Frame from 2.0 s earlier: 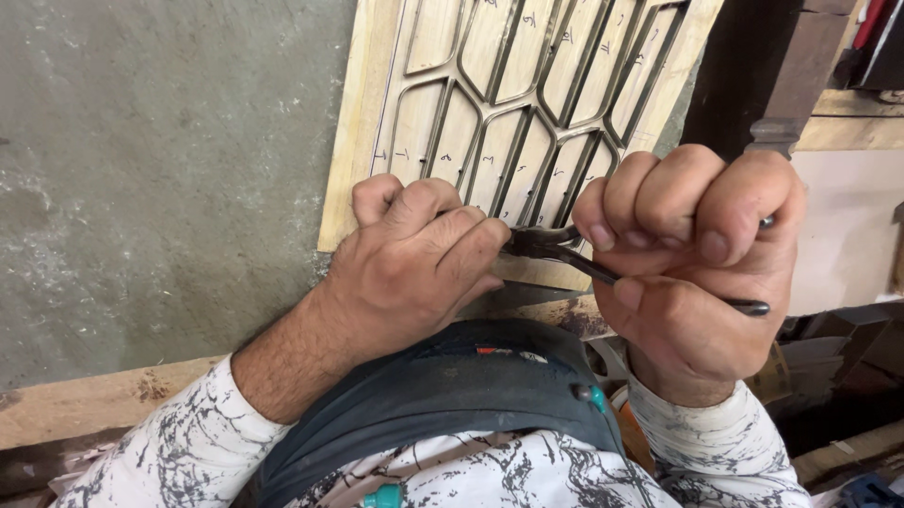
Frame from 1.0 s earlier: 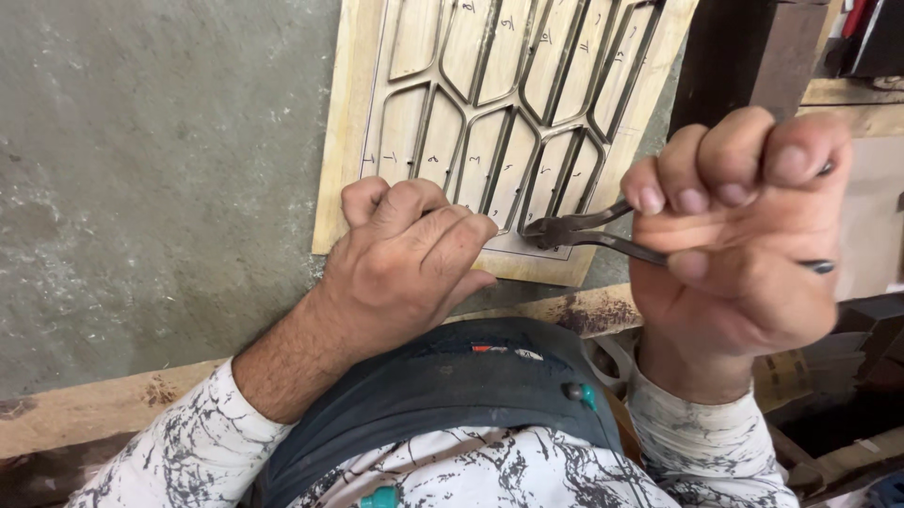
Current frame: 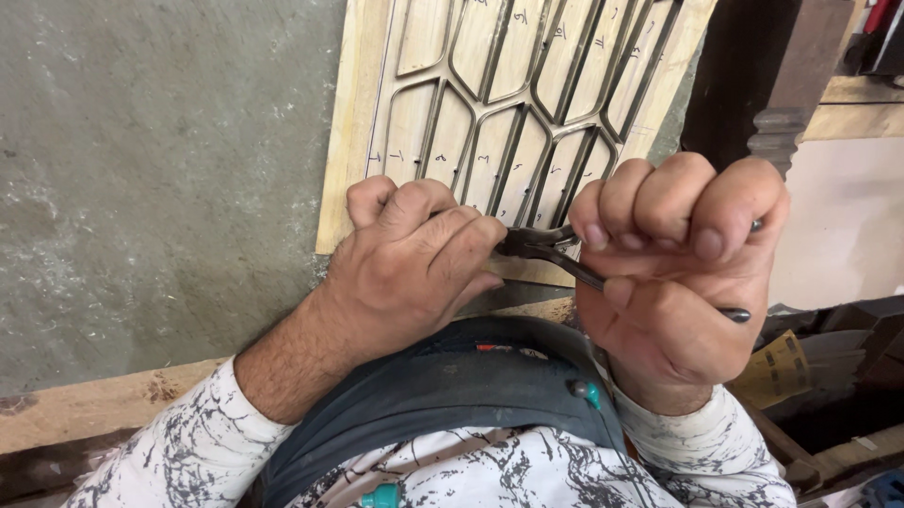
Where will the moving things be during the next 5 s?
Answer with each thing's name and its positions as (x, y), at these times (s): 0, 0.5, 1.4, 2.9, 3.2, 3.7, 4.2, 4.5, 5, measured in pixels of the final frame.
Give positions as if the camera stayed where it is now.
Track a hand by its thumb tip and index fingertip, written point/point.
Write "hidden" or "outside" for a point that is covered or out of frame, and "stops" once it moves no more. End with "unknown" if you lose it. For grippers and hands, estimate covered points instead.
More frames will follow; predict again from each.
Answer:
black metal pliers: (559, 247) (593, 244) (623, 291) (649, 263) (649, 256) (662, 257) (639, 260) stops
plywood cutting die with steel blades: (511, 85) (514, 88) (518, 89) (528, 82) (531, 84) (522, 79) (508, 93) stops
left hand: (495, 283)/(497, 230) (501, 286)/(499, 234) (518, 295)/(514, 235) (437, 307)/(486, 216) (462, 283)/(486, 224) (522, 292)/(525, 229) (544, 262)/(553, 226) stops
right hand: (642, 289)/(714, 244) (705, 259)/(779, 189) (664, 314)/(742, 305) (724, 311)/(775, 305) (701, 312)/(783, 293) (705, 323)/(789, 307) (680, 313)/(752, 315) stops

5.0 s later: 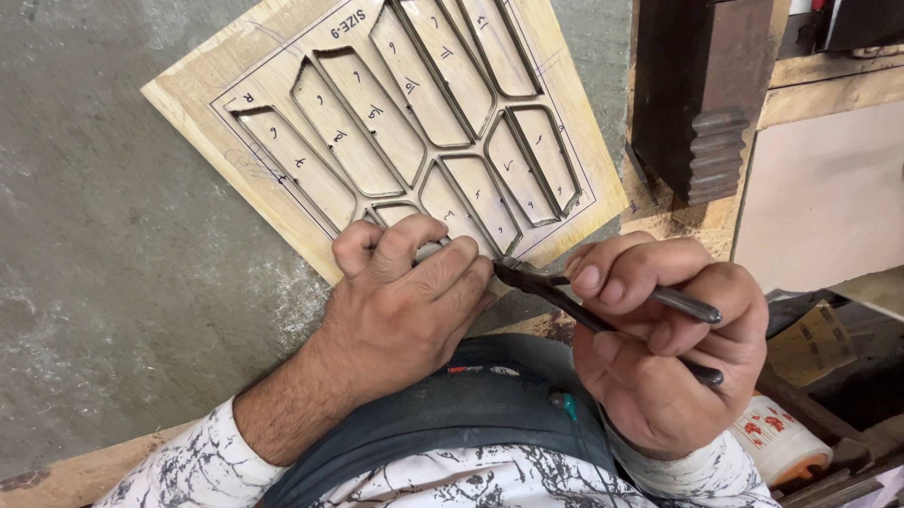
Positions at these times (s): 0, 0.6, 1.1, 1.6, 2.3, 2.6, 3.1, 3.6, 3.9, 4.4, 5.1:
black metal pliers: (559, 289) (553, 297) (554, 297) (547, 293) (596, 246) (586, 265) (560, 273) (552, 275) (554, 287) (534, 254) (563, 270)
left hand: (487, 297)/(485, 262) (489, 301)/(485, 268) (492, 298)/(485, 266) (492, 304)/(485, 267) (487, 310)/(481, 268) (484, 309)/(480, 266) (488, 306)/(482, 264) (486, 308)/(482, 264) (487, 308)/(481, 265) (488, 315)/(476, 274) (487, 308)/(483, 262)
right hand: (608, 337)/(672, 344) (615, 329)/(701, 306) (607, 337)/(692, 305) (605, 325)/(647, 330) (654, 230)/(717, 141) (650, 294)/(718, 271) (622, 295)/(672, 285) (617, 269)/(645, 272) (607, 286)/(656, 237) (561, 208)/(532, 196) (632, 277)/(687, 249)

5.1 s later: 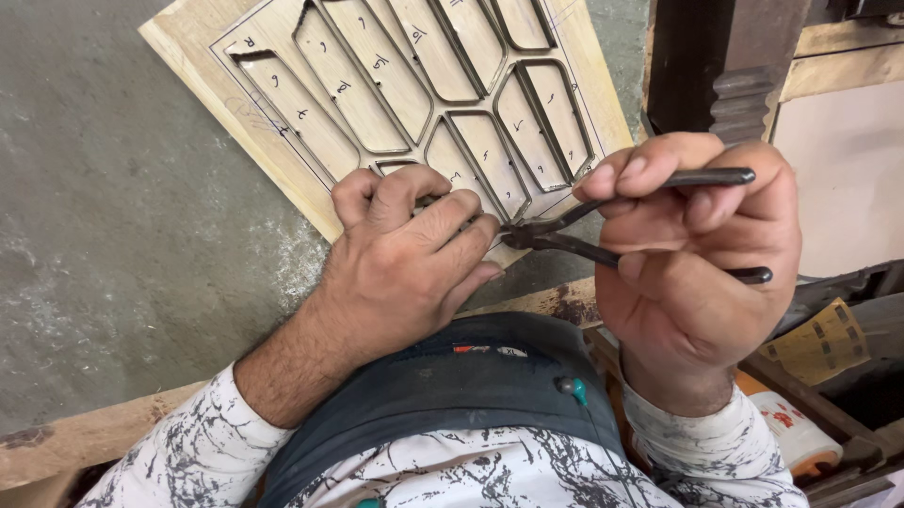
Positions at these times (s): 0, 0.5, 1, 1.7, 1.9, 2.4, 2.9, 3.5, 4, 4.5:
black metal pliers: (573, 231) (560, 239) (549, 248) (545, 227) (520, 196) (569, 228) (556, 238) (539, 252) (535, 258) (543, 255)
right hand: (646, 240)/(707, 207) (629, 261)/(699, 239) (612, 275)/(672, 262) (576, 182)/(573, 172) (528, 146)/(485, 105) (653, 230)/(724, 177) (629, 248)/(685, 231) (603, 282)/(668, 261) (605, 286)/(662, 274) (590, 223)/(583, 218)

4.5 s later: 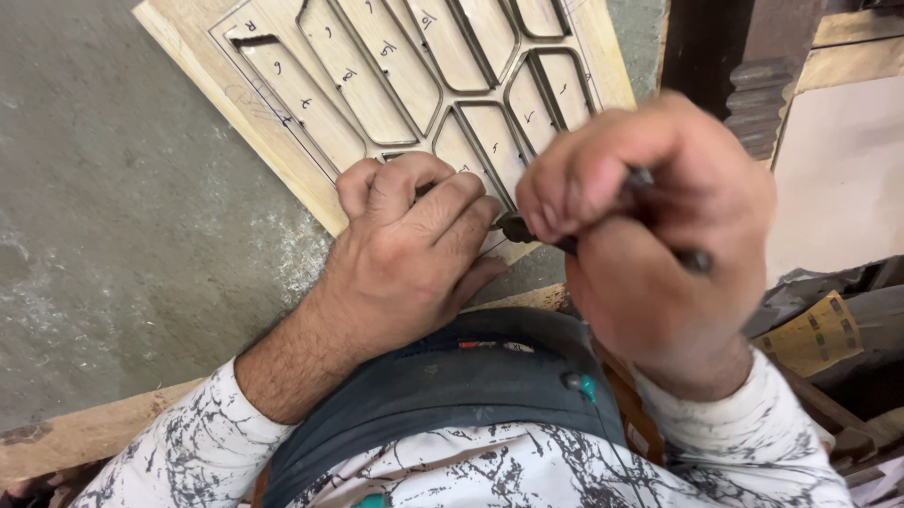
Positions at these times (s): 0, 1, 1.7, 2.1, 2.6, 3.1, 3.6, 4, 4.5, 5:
black metal pliers: (558, 240) (570, 225) (553, 246) (522, 244) (549, 203) (571, 228) (552, 244) (548, 243) (546, 237) (500, 241)
right hand: (606, 207)/(603, 200) (660, 221)/(708, 206) (617, 267)/(696, 262) (607, 251)/(611, 289) (593, 157)/(580, 98) (661, 230)/(712, 216) (615, 257)/(685, 264) (606, 265)/(679, 265) (612, 255)/(696, 235) (597, 264)/(567, 287)

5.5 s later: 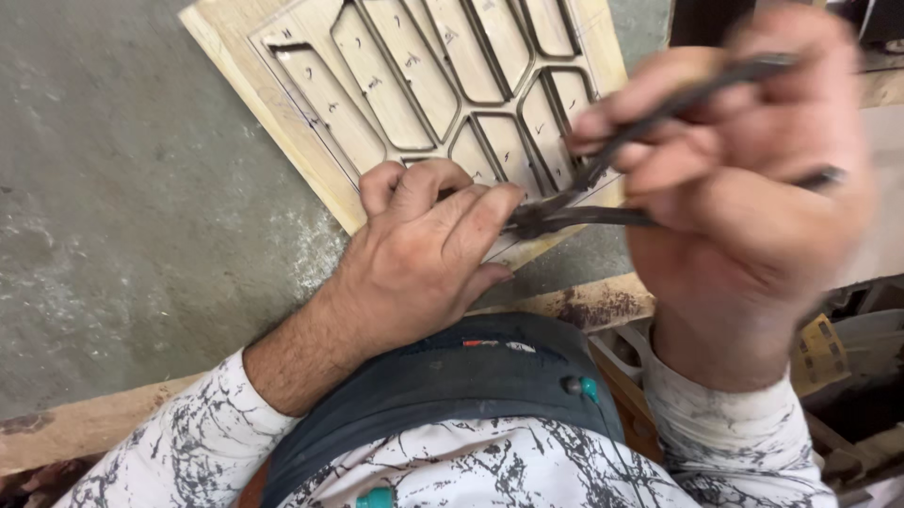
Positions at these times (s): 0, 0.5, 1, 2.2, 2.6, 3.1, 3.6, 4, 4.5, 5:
black metal pliers: (585, 202) (578, 224) (560, 242) (547, 256) (535, 275) (561, 261) (551, 259) (546, 268) (563, 264) (564, 258)
right hand: (656, 159)/(711, 71) (646, 233)/(712, 202) (627, 262)/(716, 229) (593, 325)/(685, 302) (549, 351)/(618, 391) (607, 334)/(718, 318) (594, 332)/(696, 323) (579, 333)/(663, 344) (606, 336)/(713, 332) (603, 330)/(712, 327)

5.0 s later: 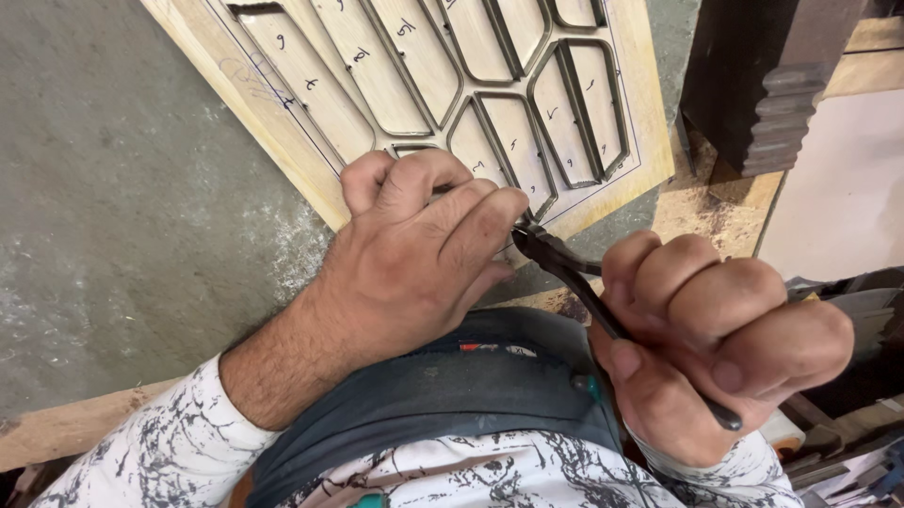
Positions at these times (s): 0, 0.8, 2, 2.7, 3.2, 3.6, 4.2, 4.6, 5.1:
black metal pliers: (578, 272) (561, 293) (583, 276) (580, 279) (580, 279) (590, 267) (589, 255) (595, 231) (673, 227)
right hand: (619, 353)/(742, 359) (571, 376)/(665, 432) (636, 363)/(758, 375) (610, 371)/(727, 404) (622, 358)/(734, 387) (645, 337)/(777, 332) (644, 304)/(743, 305) (667, 202)/(746, 195) (798, 231)/(866, 195)

